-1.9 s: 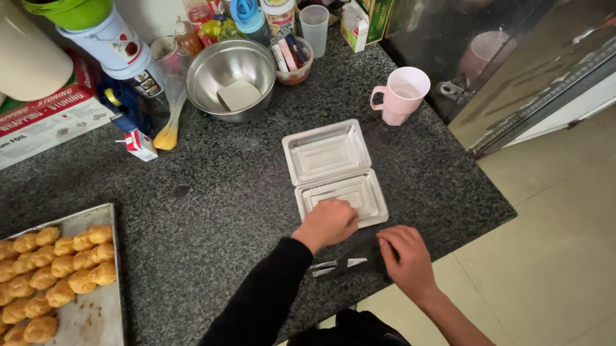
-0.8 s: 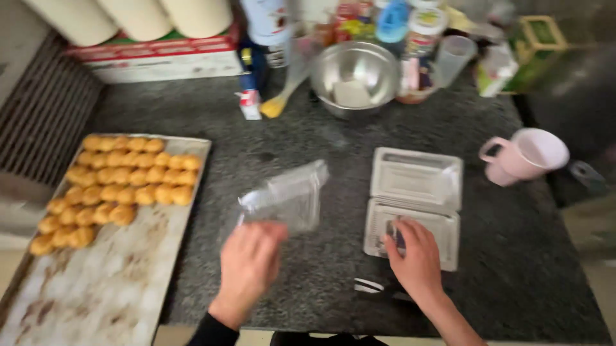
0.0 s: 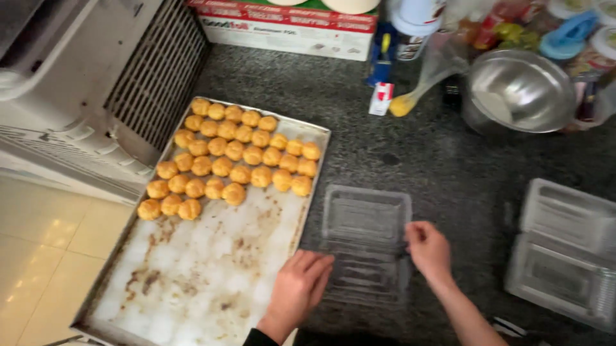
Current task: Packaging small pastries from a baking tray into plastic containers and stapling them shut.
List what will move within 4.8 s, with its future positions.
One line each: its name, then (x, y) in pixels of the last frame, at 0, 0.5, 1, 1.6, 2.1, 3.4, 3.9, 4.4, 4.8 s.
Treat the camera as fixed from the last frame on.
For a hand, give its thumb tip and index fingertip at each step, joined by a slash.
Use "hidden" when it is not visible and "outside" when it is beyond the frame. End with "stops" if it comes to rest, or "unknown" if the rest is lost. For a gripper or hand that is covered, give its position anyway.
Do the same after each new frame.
clear plastic clamshell container: (366, 245) (372, 249) (359, 234) stops
small golden pastry: (190, 209) (190, 209) (190, 209) (192, 207) (198, 212) (340, 231) stops
small golden pastry: (233, 194) (233, 194) (233, 194) (234, 194) (240, 206) (360, 231) stops
left hand: (331, 268)/(334, 259) (295, 243)/(298, 234) (227, 220)/(223, 209) (186, 212)/(173, 201) (202, 218)/(186, 215) (342, 235)/(343, 218) (191, 240)/(187, 229) (147, 216)/(134, 201) (165, 217)/(148, 211)
right hand: (410, 228)/(408, 230) (417, 229)/(415, 231) (307, 189)/(309, 174) (232, 207)/(226, 182) (236, 220)/(239, 199) (353, 246)/(360, 217) (264, 210)/(263, 196) (164, 208)/(165, 193) (172, 220)/(173, 208)

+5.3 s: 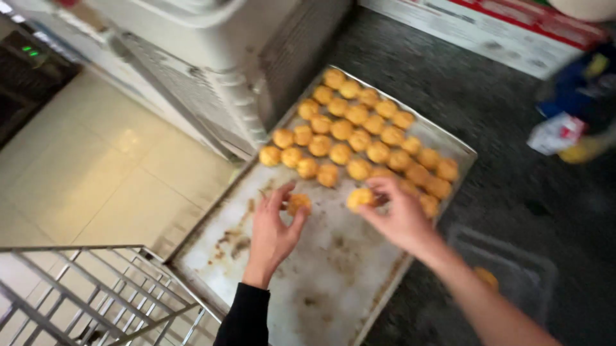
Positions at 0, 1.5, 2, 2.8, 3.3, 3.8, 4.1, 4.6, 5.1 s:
small golden pastry: (298, 204) (448, 250) stops
small golden pastry: (361, 199) (509, 302) (509, 302) (509, 302) (509, 302) (509, 302) (509, 302) (509, 302) hidden
small golden pastry: (327, 175) (327, 175) (327, 175) (405, 212) (477, 257) (464, 258) (461, 257) (461, 257) hidden
left hand: (306, 209)/(295, 185) (428, 235)/(422, 225) (334, 182)/(327, 165) (432, 225)/(418, 196) (521, 282)/(509, 261) (513, 285)/(505, 268) (461, 266)/(456, 255) (360, 236)/(359, 229) (311, 185)/(308, 165)
right hand: (361, 209)/(370, 184) (493, 261)/(501, 243) (380, 220)/(379, 204) (500, 278)/(504, 266) (487, 314)/(489, 289) (488, 316)/(492, 290) (494, 289)/(501, 270) (484, 275)/(492, 261) (410, 176)/(420, 162)

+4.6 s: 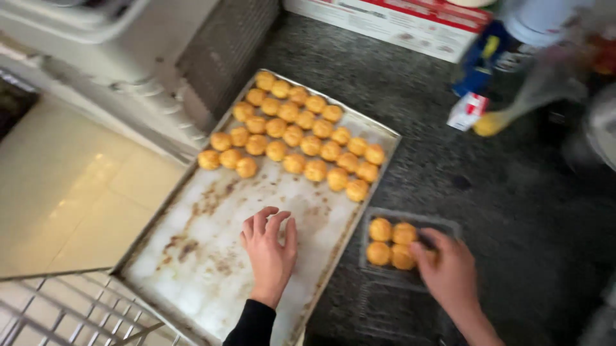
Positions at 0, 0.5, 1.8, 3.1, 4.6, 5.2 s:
small golden pastry: (246, 167) (248, 167) (236, 190) (406, 247) (420, 239) (420, 240)
small golden pastry: (281, 88) (281, 88) (282, 90) (426, 249) (436, 241) (433, 241)
left hand: (292, 222)/(290, 216) (248, 182)/(242, 163) (238, 192)/(229, 173) (421, 266)/(420, 239) (423, 252)/(433, 233) (457, 338)/(442, 338)
right hand: (414, 246)/(423, 232) (332, 161)/(339, 147) (277, 93)/(282, 82) (431, 261)/(419, 234) (448, 261)/(453, 244) outside

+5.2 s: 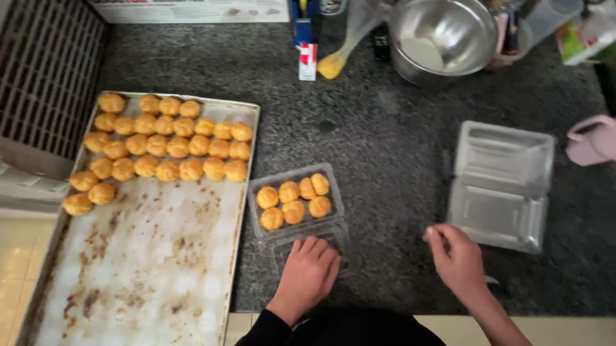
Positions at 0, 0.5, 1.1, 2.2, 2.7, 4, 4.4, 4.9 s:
clear plastic clamshell container: (300, 223) (302, 234) (286, 256) (321, 283) (323, 291) (317, 281) (309, 280) (321, 275)
black and silver stapler: (492, 284) (454, 264) (406, 265) (354, 333) (346, 336) (353, 336) outside outside
left hand: (341, 258)/(331, 264) (345, 298)/(345, 291) (241, 263)/(219, 238) (327, 297)/(332, 268) (330, 304)/(332, 274) (324, 293)/(322, 259) (300, 327)/(290, 312) (339, 327)/(339, 331)
right hand: (432, 232)/(425, 238) (449, 277)/(454, 258) (419, 242)/(386, 243) (362, 328)/outside (353, 328)/outside (364, 325)/outside (406, 339)/outside (384, 341)/outside

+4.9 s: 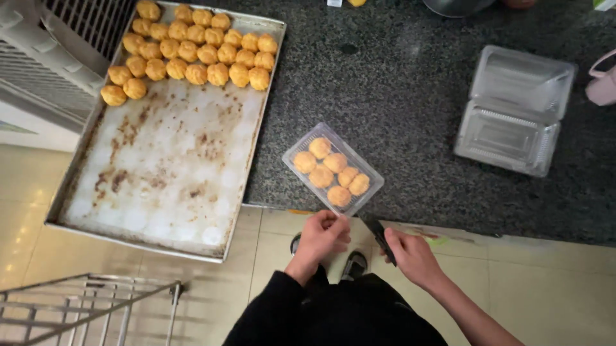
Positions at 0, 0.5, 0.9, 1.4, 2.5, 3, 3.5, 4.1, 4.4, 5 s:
clear plastic clamshell container: (333, 171) (331, 169) (331, 168) (330, 168) (320, 165) (315, 177) (318, 187) (319, 189) (319, 189) (323, 185)
black and silver stapler: (379, 235) (371, 230) (368, 227) (363, 222) (423, 229) (411, 238) (383, 228) (377, 220) (375, 220) (418, 195)
left hand: (346, 218)/(344, 224) (348, 216)/(348, 223) (349, 215)/(349, 222) (349, 216)/(349, 222) (296, 136)/(297, 129) (364, 168)/(361, 172) (375, 192)/(366, 198) (378, 196)/(370, 198) (377, 197)/(369, 199) (289, 171)/(286, 164)
right hand: (387, 230)/(387, 258) (375, 224)/(382, 249) (375, 218)/(376, 249) (369, 219)/(382, 246) (417, 228)/(404, 228) (424, 226)/(407, 252) (396, 221)/(393, 246) (389, 214)/(395, 243) (388, 213)/(396, 245) (416, 203)/(428, 196)

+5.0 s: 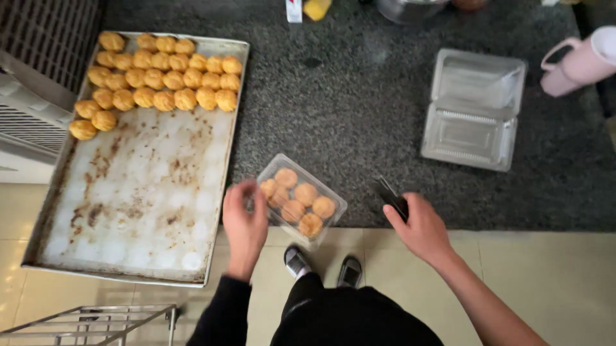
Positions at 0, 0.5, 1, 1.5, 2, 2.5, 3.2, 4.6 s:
clear plastic clamshell container: (296, 201) (296, 201) (283, 214) outside outside outside outside hidden
black and silver stapler: (392, 200) (372, 179) (383, 186) (383, 186) hidden hidden hidden hidden
left hand: (259, 192)/(256, 185) (282, 231)/(281, 227) (272, 232)/(266, 239) outside outside outside outside outside
right hand: (388, 209)/(400, 201) (361, 184)/(371, 169) (318, 221)/(324, 214) outside/(228, 313) outside outside outside outside

